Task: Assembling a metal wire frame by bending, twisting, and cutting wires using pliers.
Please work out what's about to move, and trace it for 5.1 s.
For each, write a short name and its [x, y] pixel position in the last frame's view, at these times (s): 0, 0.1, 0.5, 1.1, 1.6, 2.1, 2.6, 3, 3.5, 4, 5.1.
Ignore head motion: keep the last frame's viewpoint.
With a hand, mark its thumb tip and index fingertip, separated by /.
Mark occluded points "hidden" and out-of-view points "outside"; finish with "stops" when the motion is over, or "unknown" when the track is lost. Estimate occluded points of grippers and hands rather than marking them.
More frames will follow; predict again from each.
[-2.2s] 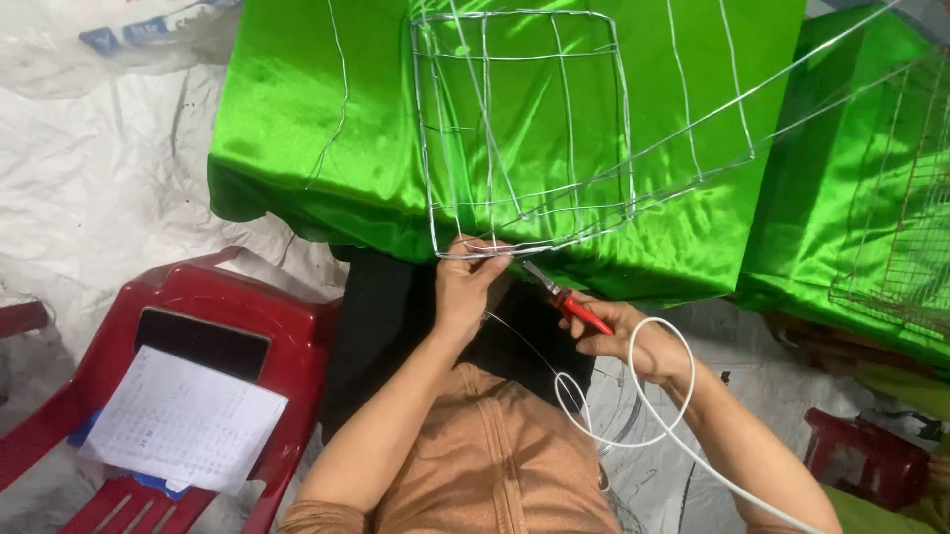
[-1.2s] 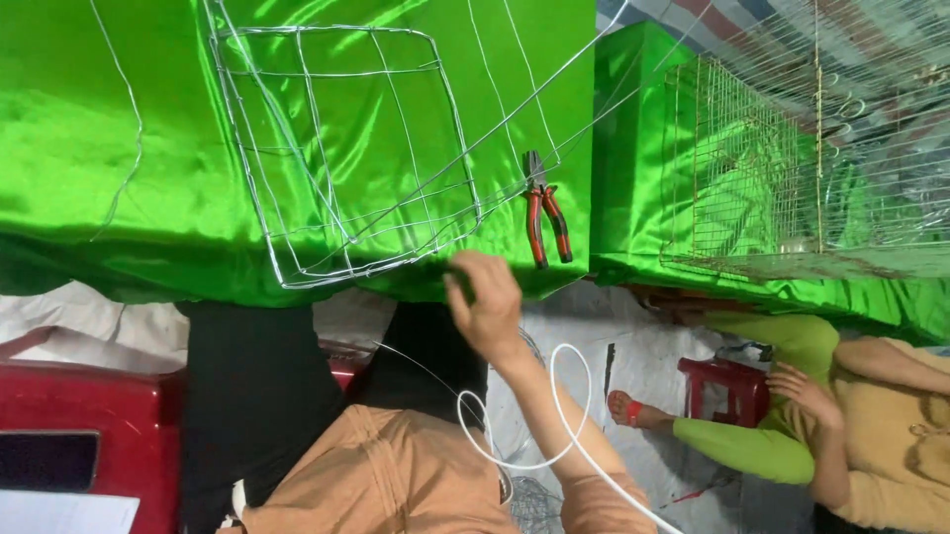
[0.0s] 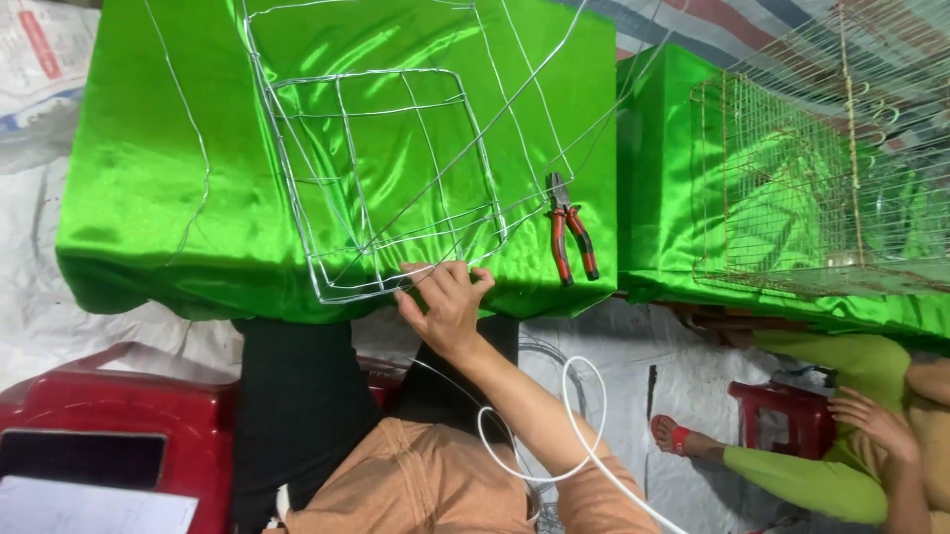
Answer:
silver wire basket frame: [393, 166] [403, 168] [393, 154] [403, 145] [407, 141] [402, 148] [409, 151] [400, 152] [412, 147] [406, 139] [409, 132]
left hand: [353, 440]/[366, 424] [369, 395]/[381, 380] [406, 263]/[405, 257] [388, 358]/[384, 339] [396, 225]/[352, 201] [299, 191]/[293, 188] [363, 290]/[353, 280] [288, 220]/[289, 205] [285, 213]/[275, 191] [245, 192]/[255, 165] [402, 197]/[385, 192]
right hand: [397, 289]/[406, 268] [395, 290]/[403, 266] [393, 296]/[403, 277] [384, 279]/[391, 258] [522, 220]/[523, 206] [512, 206]/[501, 207] [500, 240]/[499, 222] [439, 214]/[424, 214] [549, 233]/[542, 214] [546, 208]/[523, 190] [542, 192]/[523, 180]

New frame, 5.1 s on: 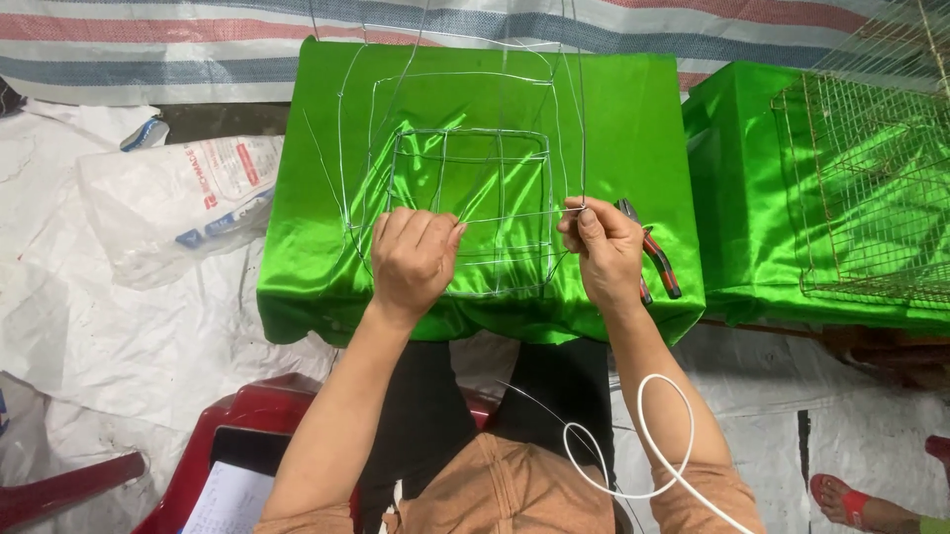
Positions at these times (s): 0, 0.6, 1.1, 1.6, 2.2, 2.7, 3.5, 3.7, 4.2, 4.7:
left hand: [462, 225]/[451, 223] [398, 214]/[411, 190] [324, 140]/[354, 134] [357, 8]/[381, 10] [309, 33]/[302, 17] [454, 141]/[432, 72] [425, 148]/[402, 101] [401, 154]/[388, 122] [406, 70]/[419, 84] [416, 101]/[402, 91]
right hand: [583, 210]/[566, 202] [577, 201]/[564, 189] [566, 211]/[552, 203] [566, 212]/[555, 198] [559, 214]/[550, 200] [562, 208]/[550, 199] [559, 207]/[547, 198] stops

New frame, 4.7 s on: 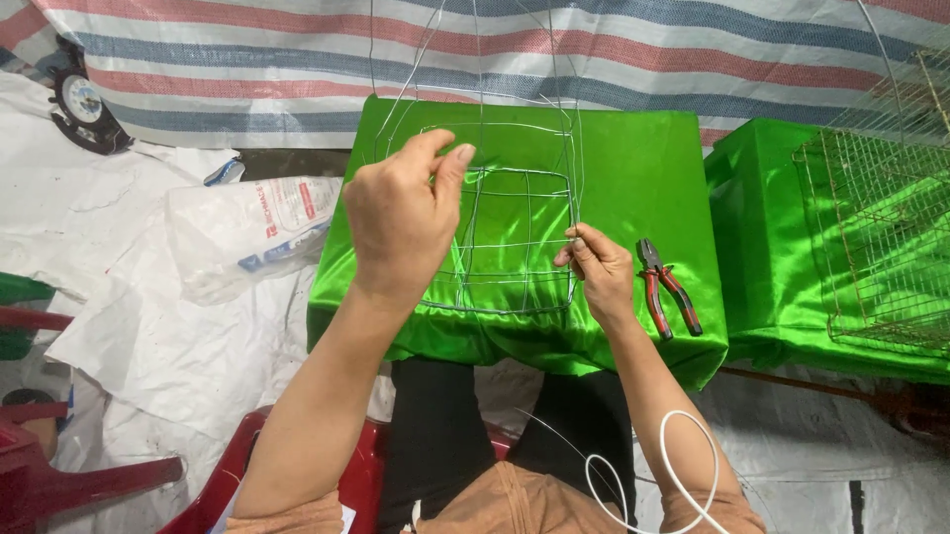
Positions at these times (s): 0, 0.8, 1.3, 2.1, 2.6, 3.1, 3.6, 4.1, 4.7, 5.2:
silver wire basket frame: [490, 211] [488, 208] [484, 207] [487, 210] [486, 212] [491, 207] [497, 203] [502, 197] [517, 193] [515, 190]
left hand: [461, 137]/[451, 131] [436, 1]/[438, 10] [407, 30]/[438, 36] [427, 292]/[428, 279] [469, 266]/[459, 260] [446, 270]/[444, 264] [376, 274]/[363, 255] [505, 260]/[509, 244] [563, 235]/[584, 197] [570, 239]/[585, 198]

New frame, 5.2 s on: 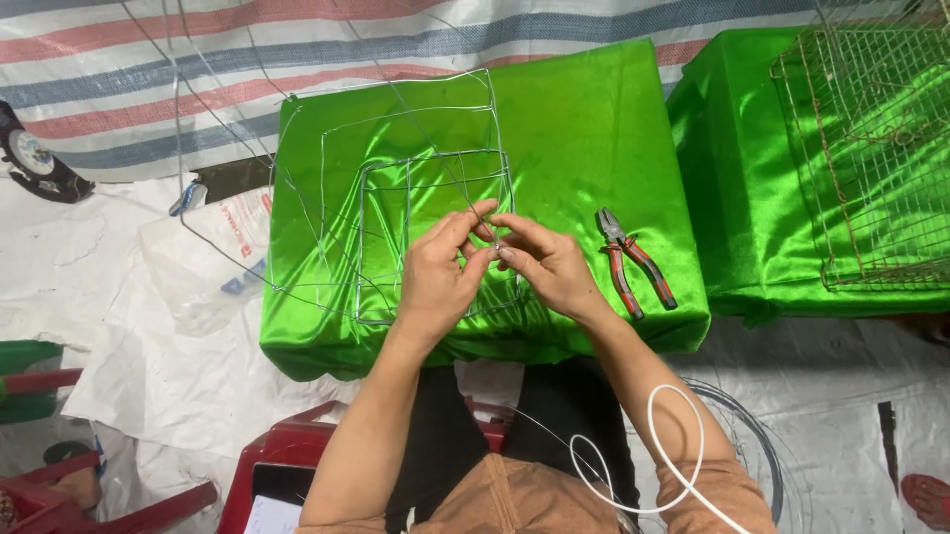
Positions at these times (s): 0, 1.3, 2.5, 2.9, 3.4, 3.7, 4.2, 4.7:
silver wire basket frame: [416, 205] [415, 215] [393, 196] [400, 194] [383, 190] [384, 201] [398, 200] [382, 210]
left hand: [488, 249]/[494, 200] [356, 320]/[321, 312] [412, 314]/[387, 292] [427, 312]/[410, 289] [385, 302]/[377, 289] [356, 301]/[361, 290] [343, 296]/[345, 274] [326, 288]/[330, 279]
right hand: [500, 254]/[491, 217] [533, 260]/[522, 249] [412, 302]/[413, 292] [478, 283]/[478, 254] [530, 172]/[519, 162] [515, 192]/[501, 190] [538, 179]/[523, 193] [519, 175]/[505, 190]

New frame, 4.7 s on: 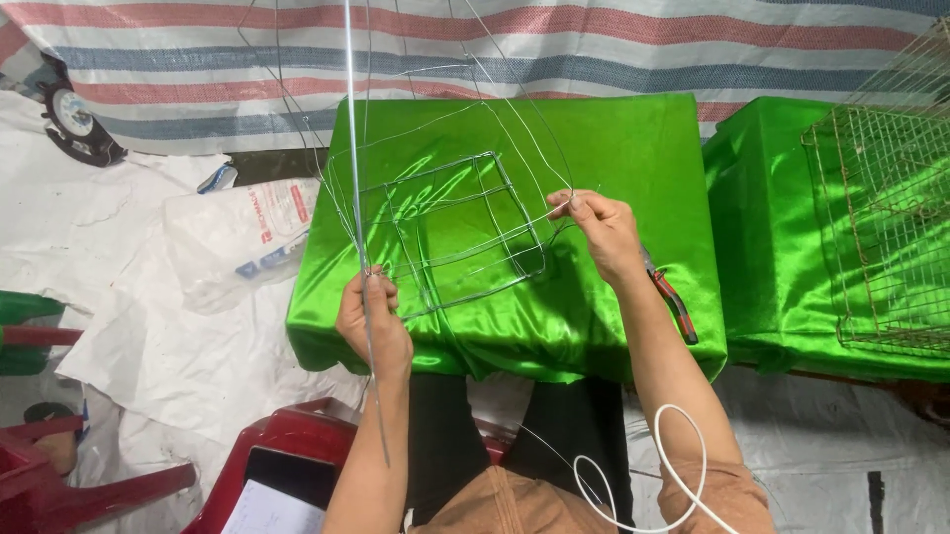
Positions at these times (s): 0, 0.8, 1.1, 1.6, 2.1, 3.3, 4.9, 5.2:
long silver wire strand: [552, 451] [552, 451] [552, 451] [552, 451] [533, 432] [499, 352] [448, 232] [446, 240]
left hand: [375, 275]/[379, 267] [417, 280]/[384, 271] [385, 265]/[339, 269] [380, 263]/[368, 267] [395, 291]/[349, 277] [378, 359]/[393, 360] [455, 308]/[459, 303] [456, 305]/[457, 302]
right hand: [572, 195]/[555, 208] [578, 204]/[566, 222] [576, 206]/[564, 225] [575, 205]/[559, 220] [530, 449]/[535, 426] [628, 354]/[611, 349] unknown

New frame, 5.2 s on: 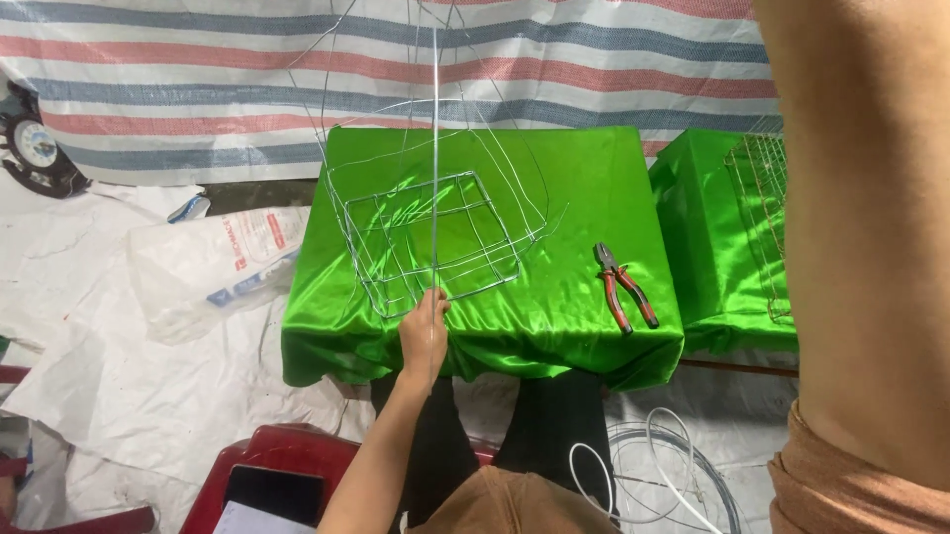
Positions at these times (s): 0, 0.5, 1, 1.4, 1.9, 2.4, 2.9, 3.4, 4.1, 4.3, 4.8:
red-handled pliers: [617, 285] [617, 285] [617, 285] [617, 285] [612, 276] [697, 246] [519, 408] [473, 405] [459, 412] [460, 410] [475, 413]
long silver wire strand: [436, 237] [437, 239] [522, 218] [571, 339] [523, 347] [512, 352] [494, 349] [500, 366] stops
left hand: [444, 301]/[445, 299] [445, 298]/[448, 300] [338, 393]/[344, 381] [454, 386]/[456, 353] [463, 375]/[467, 376] [459, 383]/[466, 381] [443, 386]/[450, 386] [444, 391]/[446, 362] [452, 387]/[454, 385] stops

